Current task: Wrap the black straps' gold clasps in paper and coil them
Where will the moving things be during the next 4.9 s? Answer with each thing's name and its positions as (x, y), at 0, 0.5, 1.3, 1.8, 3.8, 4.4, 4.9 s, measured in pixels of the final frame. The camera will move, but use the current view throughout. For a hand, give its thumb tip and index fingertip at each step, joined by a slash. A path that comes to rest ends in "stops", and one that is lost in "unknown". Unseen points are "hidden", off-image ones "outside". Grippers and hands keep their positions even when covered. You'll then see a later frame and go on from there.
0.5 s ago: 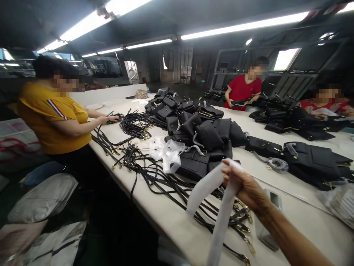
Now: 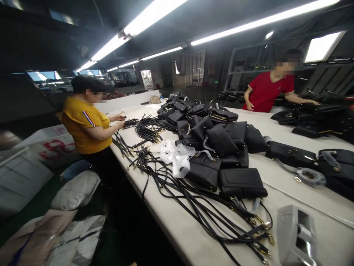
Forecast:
bunch of translucent white wrapping sleeves: (197, 179) (177, 172) (174, 172) (173, 168) stops
translucent white wrapping sleeve: hidden hidden hidden (175, 183) (186, 204) (176, 234) (163, 217)
black strap with gold clasps: hidden hidden hidden hidden (259, 239) (210, 241) (182, 225)

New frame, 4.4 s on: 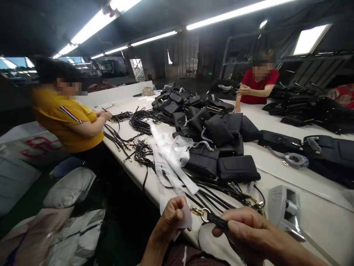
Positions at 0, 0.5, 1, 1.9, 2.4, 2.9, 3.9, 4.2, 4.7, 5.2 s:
translucent white wrapping sleeve: (184, 219) (168, 205) (162, 203) (179, 217) (181, 217) (163, 230) (178, 209) (175, 209) (174, 220) (187, 219)
black strap with gold clasps: (220, 222) (191, 210) (181, 204) (183, 220) (188, 219) (188, 221) (189, 209) (187, 210) (188, 213) (194, 220)
left hand: (177, 214)/(183, 212) (164, 196)/(170, 206) (156, 195)/(168, 207) (180, 221)/(185, 222) (184, 239)/(184, 201) unknown
right hand: (227, 223)/(216, 237) (194, 209)/(188, 225) (181, 200)/(177, 218) (189, 218)/(194, 226) (187, 205)/(192, 216) (186, 213)/(191, 219) (195, 205)/(199, 214) (189, 218)/(191, 218) (194, 218)/(199, 225) (191, 220)/(193, 222)

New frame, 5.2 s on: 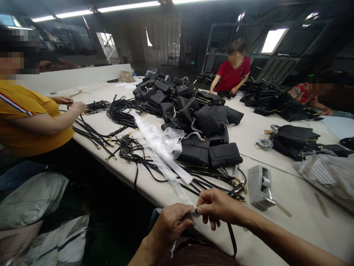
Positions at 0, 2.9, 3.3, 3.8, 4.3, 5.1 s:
translucent white wrapping sleeve: (192, 213) (135, 213) (130, 229) (172, 182) (162, 188) (227, 207)
black strap with gold clasps: (200, 213) (156, 149) (155, 166) (176, 173) (177, 176) (231, 208)
left hand: (191, 221)/(195, 211) (142, 170)/(147, 172) (148, 156)/(150, 165) (174, 165)/(178, 163) (167, 171)/(168, 167) (205, 202)/(210, 202)
right hand: (198, 214)/(199, 215) (141, 85)/(159, 104) (159, 164)/(172, 158) (170, 156)/(181, 169) (178, 151)/(172, 174) (254, 211)/(250, 226)

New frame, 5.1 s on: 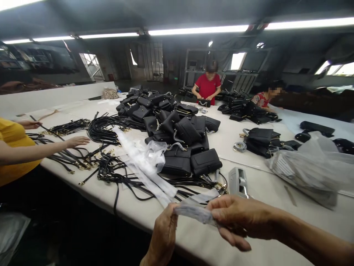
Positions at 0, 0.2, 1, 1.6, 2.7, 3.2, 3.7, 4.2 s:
translucent white wrapping sleeve: (195, 213) (224, 224) (257, 259) (283, 214) (269, 202) (265, 249) (274, 221) (272, 192)
black strap with gold clasps: (198, 214) (226, 224) (259, 260) (283, 214) (271, 202) (265, 249) (274, 221) (273, 193)
left hand: (178, 213)/(184, 212) (201, 218)/(206, 218) (242, 244)/(238, 248) (281, 249)/(279, 259) (277, 245)/(275, 250) (251, 234)/(243, 241) (264, 234)/(252, 229) (261, 221)/(275, 246)
right hand: (210, 211)/(211, 228) (249, 224)/(250, 249) outside (294, 231)/(282, 222) (279, 215)/(265, 206) (278, 254)/outside (297, 201)/(281, 217) (281, 190)/(266, 183)

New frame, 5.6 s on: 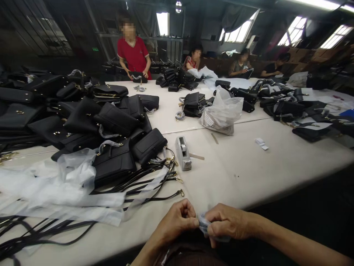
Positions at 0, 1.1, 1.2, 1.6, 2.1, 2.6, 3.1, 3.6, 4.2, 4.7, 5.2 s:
translucent white wrapping sleeve: (207, 225) (240, 239) (239, 235) (199, 188) (198, 187) (201, 185) (198, 179) (206, 185) (211, 184) (208, 181) (207, 187)
black strap with gold clasps: (207, 225) (240, 239) (239, 235) (199, 188) (198, 187) (201, 185) (198, 179) (206, 186) (211, 185) (208, 182) (207, 189)
small brown and white paper strip: (197, 157) (197, 157) (197, 157) (197, 157) (197, 157) (196, 157) (211, 172) (211, 184) (219, 192) (212, 188) (208, 192)
left hand: (202, 226)/(194, 220) (244, 253)/(230, 236) (242, 249)/(232, 237) (205, 196)/(203, 195) (202, 192)/(203, 191) (201, 191)/(203, 195) (198, 180)/(198, 182) (205, 188)/(196, 180) (213, 191)/(209, 189) (216, 189)/(215, 194) (201, 195)/(205, 201)
right hand: (213, 234)/(211, 244) (256, 251)/(246, 246) (250, 245)/(242, 235) (209, 172)/(206, 174) (195, 174)/(192, 168) (197, 156)/(199, 155) (214, 173)/(218, 177) (211, 184)/(216, 188) (218, 188)/(212, 191) (214, 184)/(208, 189) (210, 190)/(208, 195)

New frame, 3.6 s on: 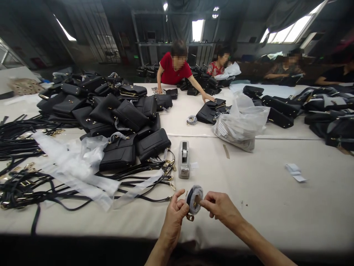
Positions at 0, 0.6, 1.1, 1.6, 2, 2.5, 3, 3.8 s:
translucent white wrapping sleeve: (194, 200) (196, 201) (195, 196) (193, 204) (193, 199) (188, 189) (160, 181) (152, 175)
black strap with gold clasps: (194, 201) (196, 202) (195, 197) (193, 205) (193, 199) (186, 190) (160, 182) (152, 176)
small brown and white paper strip: (200, 201) (201, 215) (197, 207) (191, 210) (189, 202) (182, 193) (155, 178) (146, 173)
left hand: (189, 203)/(186, 191) (195, 210)/(193, 206) (200, 209)/(198, 214) (184, 210)/(186, 218) (181, 212)/(188, 197) (185, 195)/(185, 196) (157, 179)/(159, 181) (149, 174)/(151, 177)
right hand: (200, 202)/(206, 208) (202, 209)/(195, 210) (200, 203)/(195, 206) (193, 208)/(193, 213) (191, 200)/(190, 208) (184, 192)/(187, 199) (185, 163)/(186, 166) (189, 174)/(191, 181)

